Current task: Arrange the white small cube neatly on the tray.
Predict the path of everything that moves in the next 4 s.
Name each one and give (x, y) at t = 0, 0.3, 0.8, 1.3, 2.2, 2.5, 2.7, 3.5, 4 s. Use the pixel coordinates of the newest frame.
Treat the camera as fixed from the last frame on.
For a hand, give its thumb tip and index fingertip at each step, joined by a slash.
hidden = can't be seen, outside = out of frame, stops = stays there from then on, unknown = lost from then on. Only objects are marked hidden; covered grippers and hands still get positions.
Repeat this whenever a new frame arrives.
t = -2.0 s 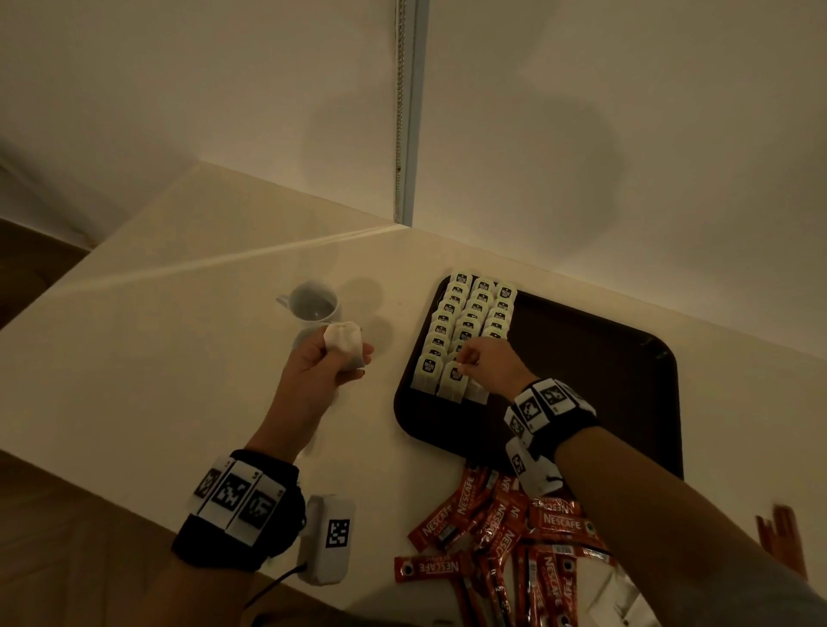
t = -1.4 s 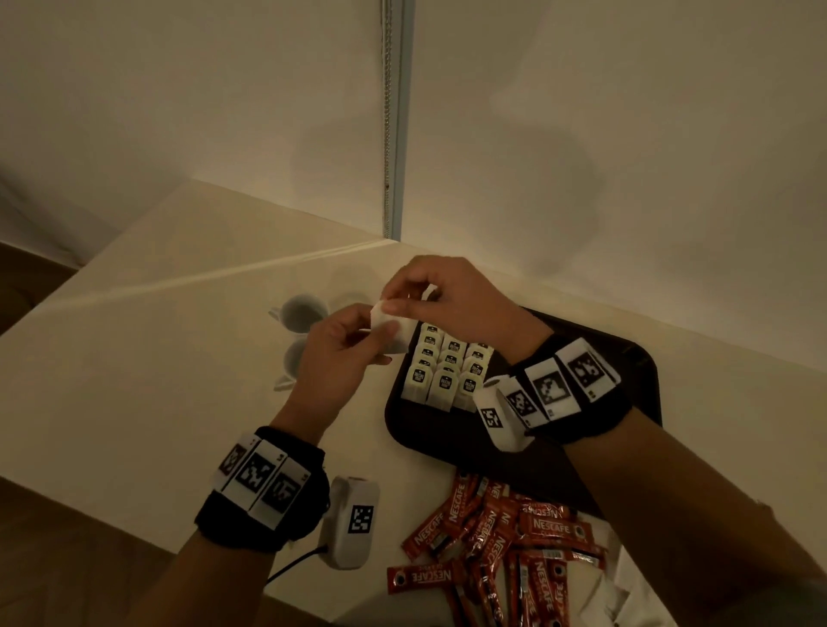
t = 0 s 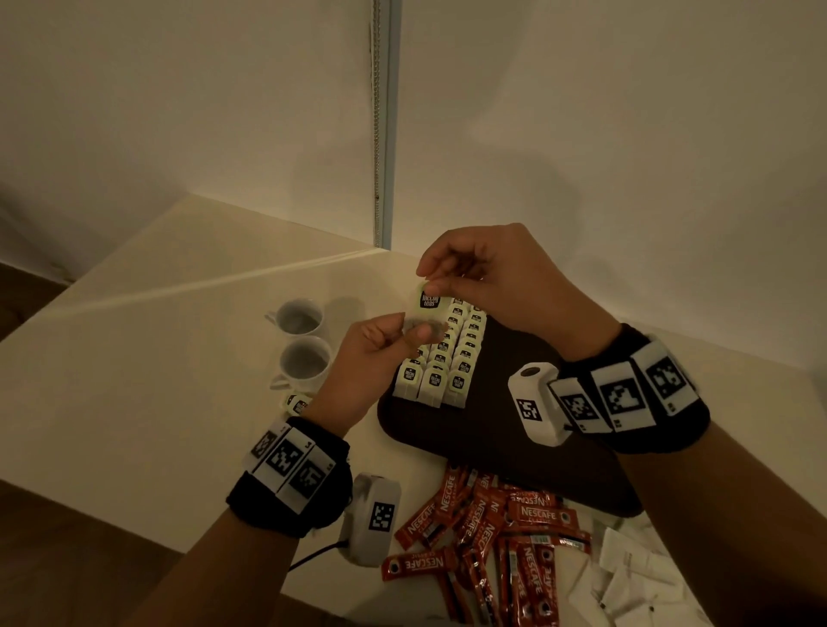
white tea bag packet: (426, 310) (459, 367) (453, 398) stops
white tea bag packet: hidden hidden (298, 407) (298, 407) (295, 407) (295, 414) (297, 406) (341, 352) (358, 306)
white tea bag packet: hidden hidden (281, 442) (281, 442) (239, 454) (243, 458) (269, 409) hidden hidden
left hand: (430, 328)/(443, 321) (384, 379)/(393, 363) (259, 446)/(275, 439) (253, 459)/(254, 446) (255, 448)/(247, 461) (237, 433)/(239, 425) (272, 395)/(290, 395) (376, 333)/(386, 336) (401, 305)/(398, 306)
right hand: (422, 287)/(417, 273) (457, 354)/(449, 344) (459, 386)/(451, 376) (437, 365)/(440, 355) (285, 417)/(326, 393) (288, 427)/(303, 409) (287, 425)/(298, 402) (383, 328)/(381, 321) (383, 286)/(380, 276)

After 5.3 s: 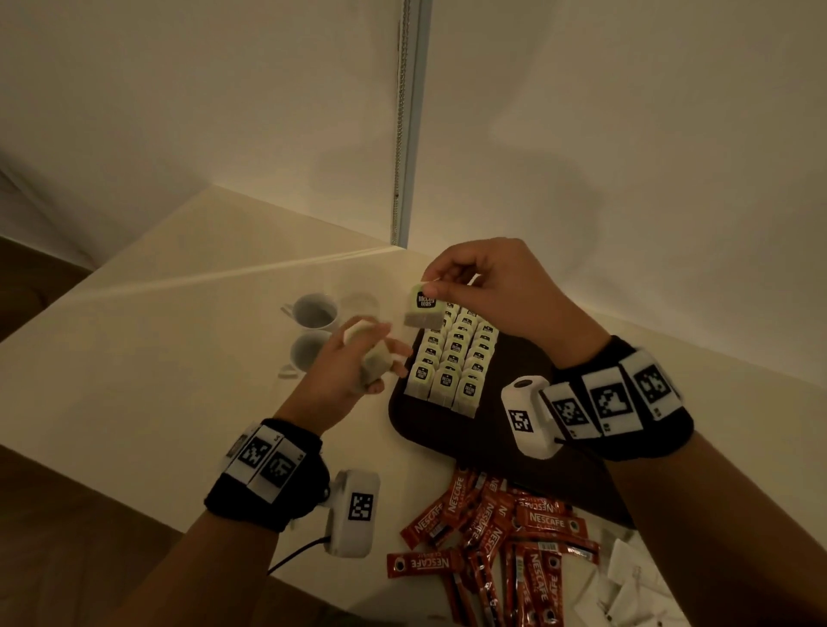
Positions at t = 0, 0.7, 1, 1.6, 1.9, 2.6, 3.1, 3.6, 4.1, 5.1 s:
white tea bag packet: (424, 306) (418, 395) stops
white tea bag packet: (372, 356) (330, 382) (338, 378) (379, 289) (390, 267) (411, 296) (441, 415) (440, 402) stops
white tea bag packet: hidden hidden hidden hidden hidden (346, 339) (345, 376) (356, 369) (381, 349) (413, 287)
left hand: (389, 324)/(392, 329) (346, 383)/(344, 374) (350, 380)/(351, 376) (371, 278)/(375, 269) (372, 262)/(378, 263) (361, 318)/(358, 309) (344, 358)/(345, 358) (359, 366)/(370, 356) (393, 353)/(391, 342) (403, 277)/(413, 270)
right hand: (422, 289)/(421, 282) (423, 381)/(426, 379) (425, 379)/(428, 378) (386, 280)/(384, 271) (398, 256)/(396, 244) (413, 285)/(417, 271) (446, 403)/(446, 401) (449, 385)/(449, 384) (393, 329)/(392, 327) (416, 260)/(418, 256)

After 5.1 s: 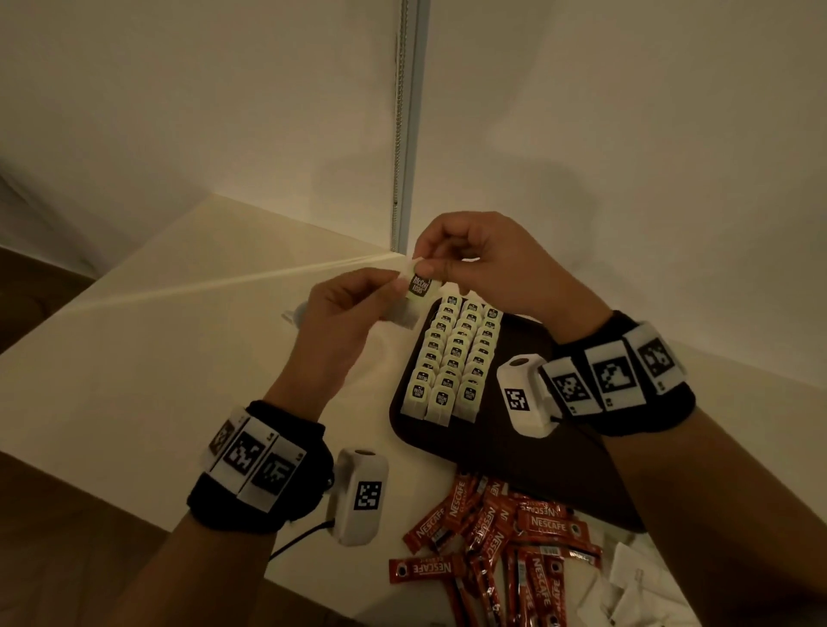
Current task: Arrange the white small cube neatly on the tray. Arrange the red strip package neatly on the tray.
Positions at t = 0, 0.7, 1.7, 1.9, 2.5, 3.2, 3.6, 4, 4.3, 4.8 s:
white tea bag packet: (412, 292) (417, 298) (419, 289) (419, 285) (430, 295) (465, 427) (462, 418) stops
bunch of red Nescafe sticks: (470, 517) (470, 517) (470, 517) (470, 517) (470, 517) (470, 517) (470, 517) (470, 517) (470, 517) (424, 498)
left hand: (402, 282)/(412, 276) (406, 303)/(408, 298) (428, 297)/(431, 285) (443, 327)/(421, 255) (447, 317)/(456, 297) (272, 560)/(279, 558) (273, 546)/(276, 553) (293, 517)/(298, 522) (351, 490)/(356, 494) (393, 547)/(385, 501)
right hand: (415, 266)/(417, 262) (420, 275)/(420, 269) (411, 264)/(406, 244) (409, 266)/(404, 243) (427, 276)/(426, 271) (472, 410)/(469, 404) (470, 401)/(470, 396) (463, 426)/(459, 408) (491, 540)/(438, 478) (454, 496)/(439, 476)

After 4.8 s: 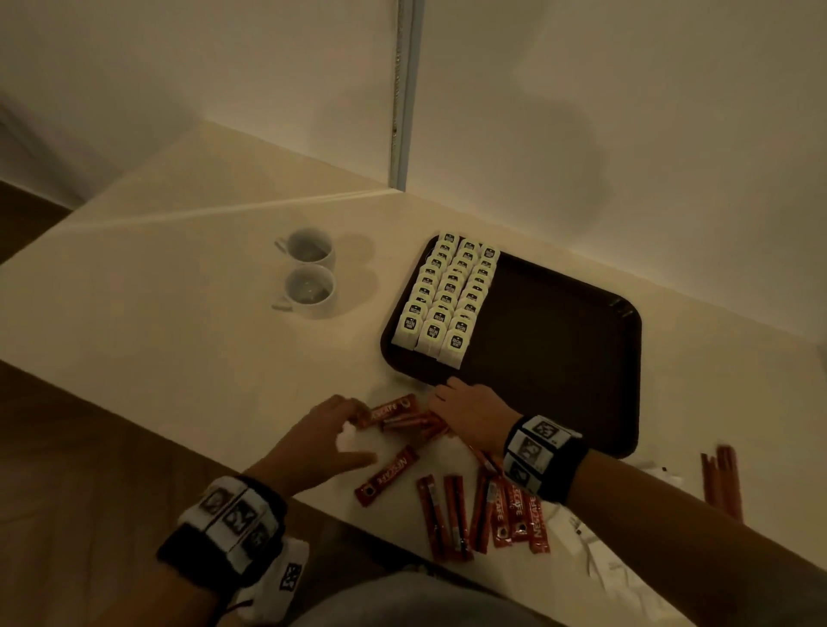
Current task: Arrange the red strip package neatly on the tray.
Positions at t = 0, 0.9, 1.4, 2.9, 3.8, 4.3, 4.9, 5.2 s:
bunch of red Nescafe sticks: (411, 419) (435, 386) (422, 347) (479, 233) (439, 259) (414, 292) (414, 292) (444, 276)
red Nescafe stick: hidden hidden hidden (518, 256) (523, 262) (522, 274) (518, 276) hidden
left hand: (378, 457)/(373, 418) (432, 465)/(438, 457) (437, 328)/(451, 322) (505, 238)/(503, 233) (464, 242)/(461, 253) (430, 273)/(429, 292) (421, 260)/(430, 284) (454, 251)/(464, 267)
right hand: (440, 419)/(427, 402) (441, 391)/(443, 393) (412, 353)/(398, 345) (542, 245)/(535, 239) (556, 268)/(550, 262) (545, 278)/(545, 282) (541, 277)/(547, 283) (480, 222)/(469, 234)

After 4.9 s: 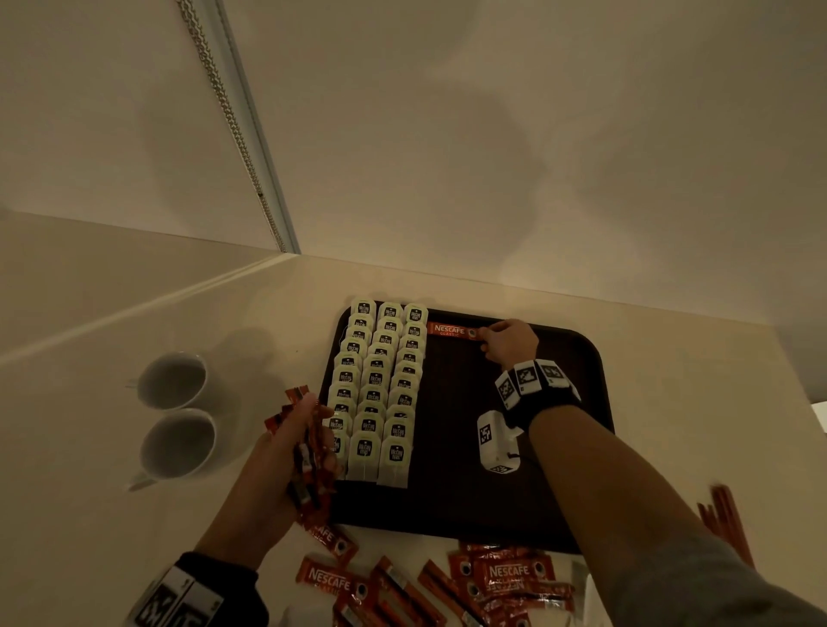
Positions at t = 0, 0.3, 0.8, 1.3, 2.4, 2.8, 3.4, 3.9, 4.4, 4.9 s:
bunch of red Nescafe sticks: (308, 455) (344, 422) (346, 426) (333, 412) (346, 388) (337, 393) (322, 397) (346, 401) (301, 436) (302, 433)
red Nescafe stick: hidden hidden (376, 398) (375, 376) (398, 368) (404, 369) (395, 368) (414, 352) (456, 334) (453, 334)
left hand: (311, 396)/(336, 415) (353, 374)/(374, 387) (389, 369)/(399, 378) (368, 354)/(368, 351) (400, 352)/(393, 346) (383, 345)/(384, 351) (356, 348)/(361, 352) (361, 349)/(371, 355) (310, 366)/(319, 382) (319, 369)/(325, 383)
right hand: (479, 327)/(488, 331) (378, 329)/(370, 339) (399, 340)/(388, 325) (411, 362)/(398, 350) (411, 352)/(408, 337) (418, 345)/(416, 331) (451, 346)/(443, 344) (455, 348)/(440, 340) (480, 336)/(480, 332) (480, 338)/(486, 332)

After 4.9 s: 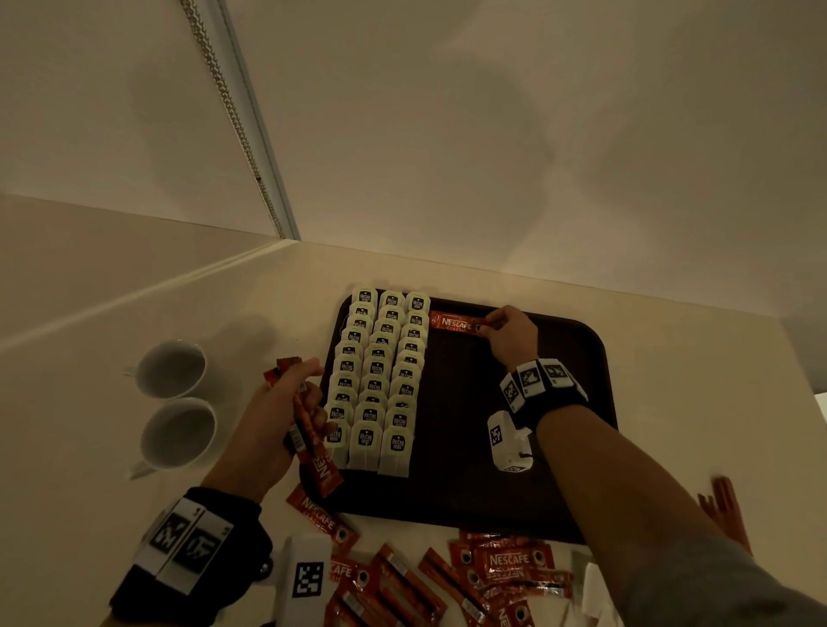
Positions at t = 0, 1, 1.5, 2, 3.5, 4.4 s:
bunch of red Nescafe sticks: (304, 424) (350, 405) (358, 424) (351, 410) (352, 400) (326, 391)
red Nescafe stick: (456, 323) (465, 351) stops
left hand: (320, 360)/(326, 374) (302, 311)/(381, 347) (332, 314)/(385, 385) (309, 318)/(378, 330) (392, 340)/(391, 342) (363, 334)/(364, 333)
right hand: (483, 328)/(489, 321) (364, 348)/(363, 328) (362, 357)/(369, 346) (330, 461)/(316, 370) (395, 371)/(395, 339) (438, 327)/(426, 315)

